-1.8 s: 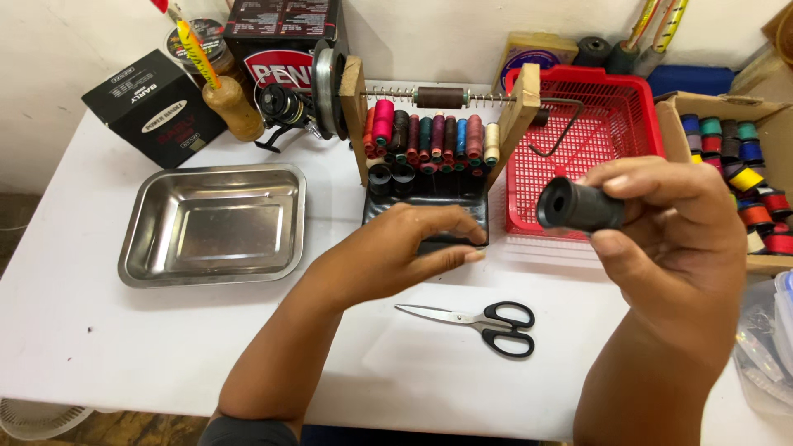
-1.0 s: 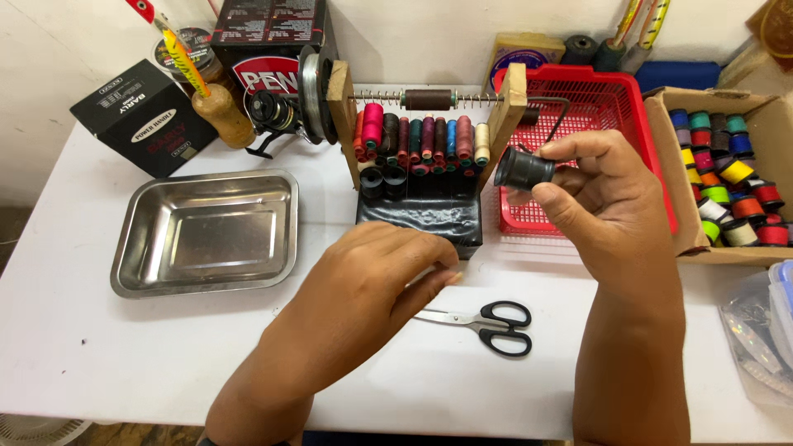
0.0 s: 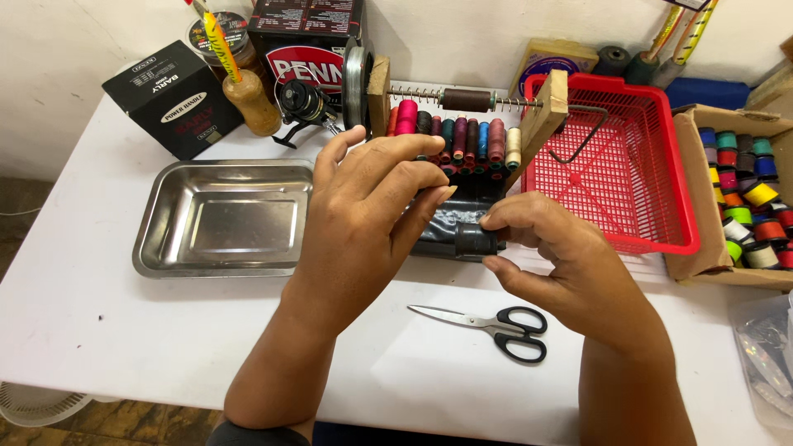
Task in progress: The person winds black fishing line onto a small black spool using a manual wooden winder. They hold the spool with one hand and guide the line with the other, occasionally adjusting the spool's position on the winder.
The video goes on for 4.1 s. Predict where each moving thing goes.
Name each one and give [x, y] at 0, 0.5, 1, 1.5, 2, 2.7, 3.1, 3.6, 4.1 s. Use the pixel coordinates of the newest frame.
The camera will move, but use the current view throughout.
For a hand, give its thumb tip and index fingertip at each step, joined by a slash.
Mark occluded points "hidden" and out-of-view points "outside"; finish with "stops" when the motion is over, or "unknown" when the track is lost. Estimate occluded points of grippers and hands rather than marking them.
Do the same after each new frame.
small black plastic spool: [477, 239] [476, 251] [484, 246] [530, 240] [628, 174] [527, 187] [489, 216] [480, 227] [480, 235]
left hand: [444, 184]/[442, 184] [445, 173]/[441, 170] [450, 174]/[445, 174] [466, 184]/[461, 185] [502, 252]/[490, 239] [477, 236]/[469, 237] [451, 200]/[449, 197] [445, 165]/[439, 160] [447, 161]/[443, 160]
right hand: [488, 265]/[485, 229] [491, 279]/[486, 245] [503, 273]/[496, 250] [551, 272]/[555, 241] [662, 196]/[671, 165] [539, 206]/[544, 175] [503, 240]/[501, 207] [494, 251]/[489, 218] [492, 259]/[490, 231]

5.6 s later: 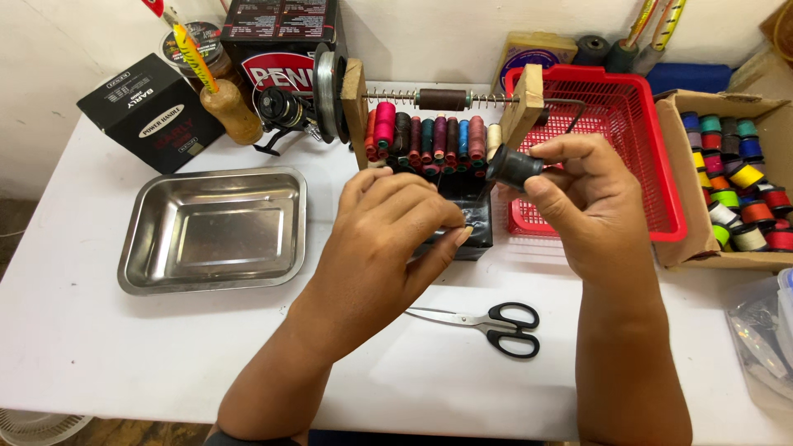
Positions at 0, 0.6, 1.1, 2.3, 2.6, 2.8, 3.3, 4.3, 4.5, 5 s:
small black plastic spool: [514, 168] [466, 216] [461, 234] [589, 249] [598, 184] [584, 169] [504, 181] [451, 231] [453, 235] [513, 203]
left hand: [463, 230]/[456, 231] [433, 194]/[429, 192] [435, 181]/[424, 181] [474, 247]/[466, 223] [472, 282]/[468, 239] [469, 294]/[462, 257] [446, 278]/[441, 272] [414, 171]/[407, 174] [417, 171]/[411, 175] [457, 197]/[451, 206]
right hand: [531, 181]/[539, 157] [485, 238]/[481, 206] [477, 257]/[470, 225] [630, 279]/[631, 226] [630, 209]/[639, 165] [614, 186]/[617, 154] [520, 199]/[525, 170] [465, 253]/[461, 222] [469, 259]/[464, 227] [542, 227]/[549, 187]

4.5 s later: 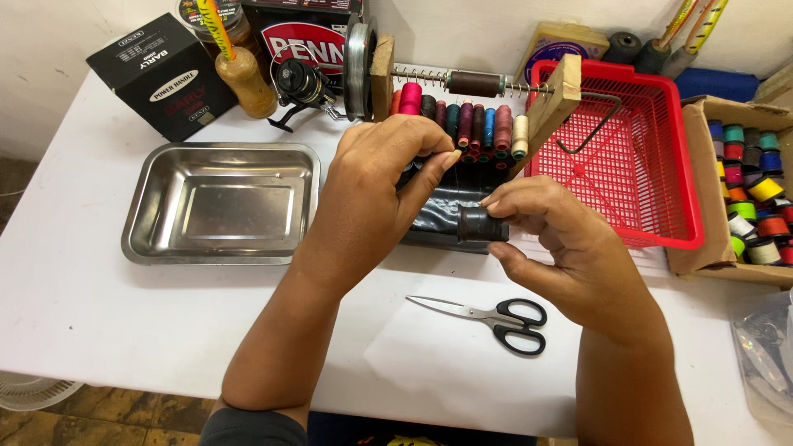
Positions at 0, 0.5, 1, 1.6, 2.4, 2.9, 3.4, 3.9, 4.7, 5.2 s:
small black plastic spool: [481, 224] [549, 195] [538, 166] [520, 161] [503, 170] [509, 176] stops
left hand: [453, 154]/[446, 157] [492, 185]/[484, 193] [500, 197]/[496, 202] [492, 176]/[481, 191] [487, 160]/[469, 183] [492, 176]/[486, 181] [493, 178]/[484, 182] [488, 173]/[489, 170] [490, 181]/[499, 154] [490, 184]/[500, 155]
right hand: [495, 250]/[494, 217] [580, 222]/[589, 181] [548, 194]/[572, 159] [519, 188]/[544, 168] [493, 202]/[505, 188] [504, 196]/[515, 157] [505, 193]/[512, 160] [519, 201]/[533, 149] [505, 191]/[514, 156] [512, 206]/[536, 143]

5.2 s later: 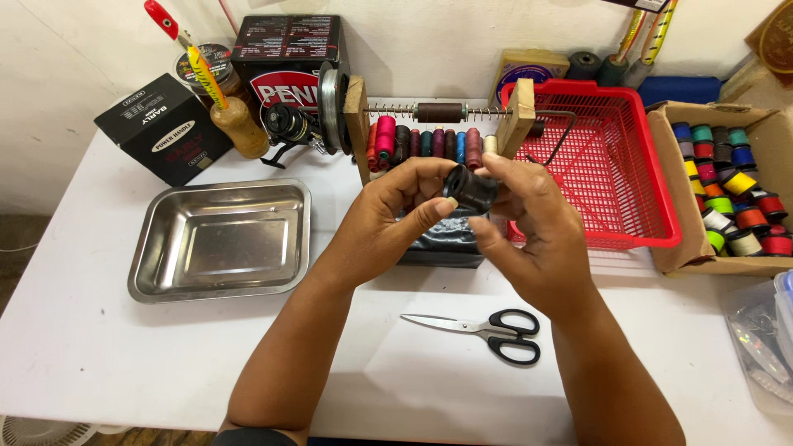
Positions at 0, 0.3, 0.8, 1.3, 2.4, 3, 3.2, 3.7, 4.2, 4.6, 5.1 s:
right hand: [475, 220]/[488, 162] [479, 214]/[485, 167] [472, 213]/[476, 176] [459, 208]/[484, 169] [469, 226]/[483, 177] [462, 219]/[481, 176] [470, 227]/[482, 177] [467, 222]/[478, 187] [475, 221]/[475, 168] [467, 223]/[467, 179] [464, 230]/[478, 165]

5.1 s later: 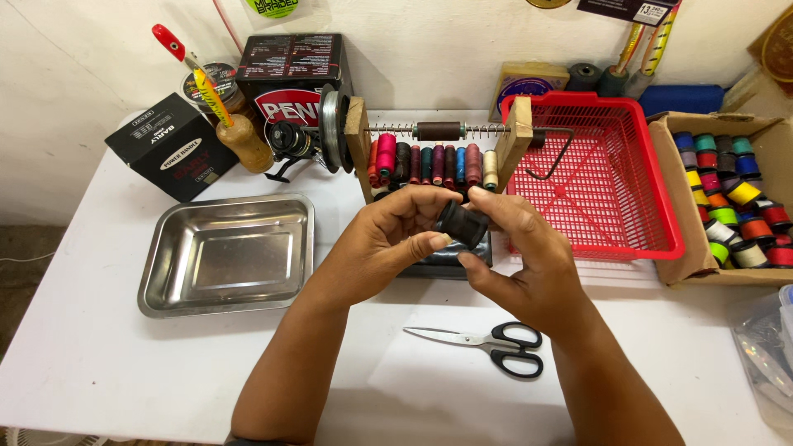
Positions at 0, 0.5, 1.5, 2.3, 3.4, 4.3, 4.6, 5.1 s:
right hand: [462, 253]/[475, 191] [470, 256]/[465, 208] [462, 246]/[479, 188] [468, 236]/[475, 186] [463, 241]/[464, 202] [462, 246]/[455, 206] stops

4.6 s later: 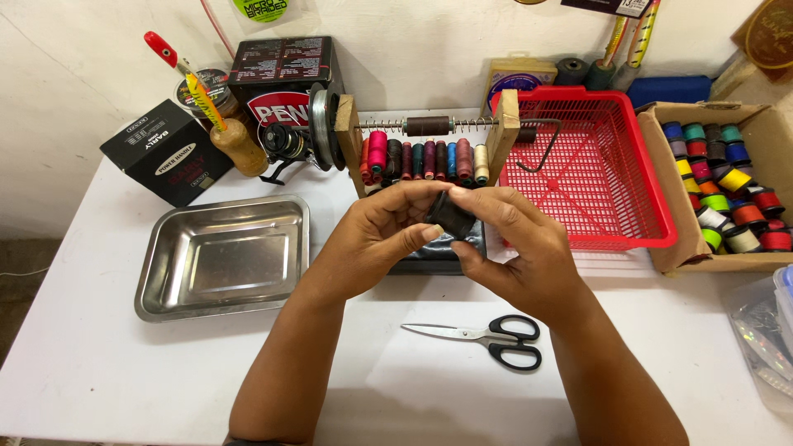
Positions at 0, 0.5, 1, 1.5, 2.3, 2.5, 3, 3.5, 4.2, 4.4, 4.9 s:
left hand: [444, 230]/[454, 183] [438, 227]/[446, 189] [443, 232]/[449, 183] [442, 236]/[449, 189] [433, 233]/[440, 190] [435, 234]/[442, 189] [436, 231]/[444, 192] [438, 239]/[447, 187] [440, 243]/[448, 193] stops

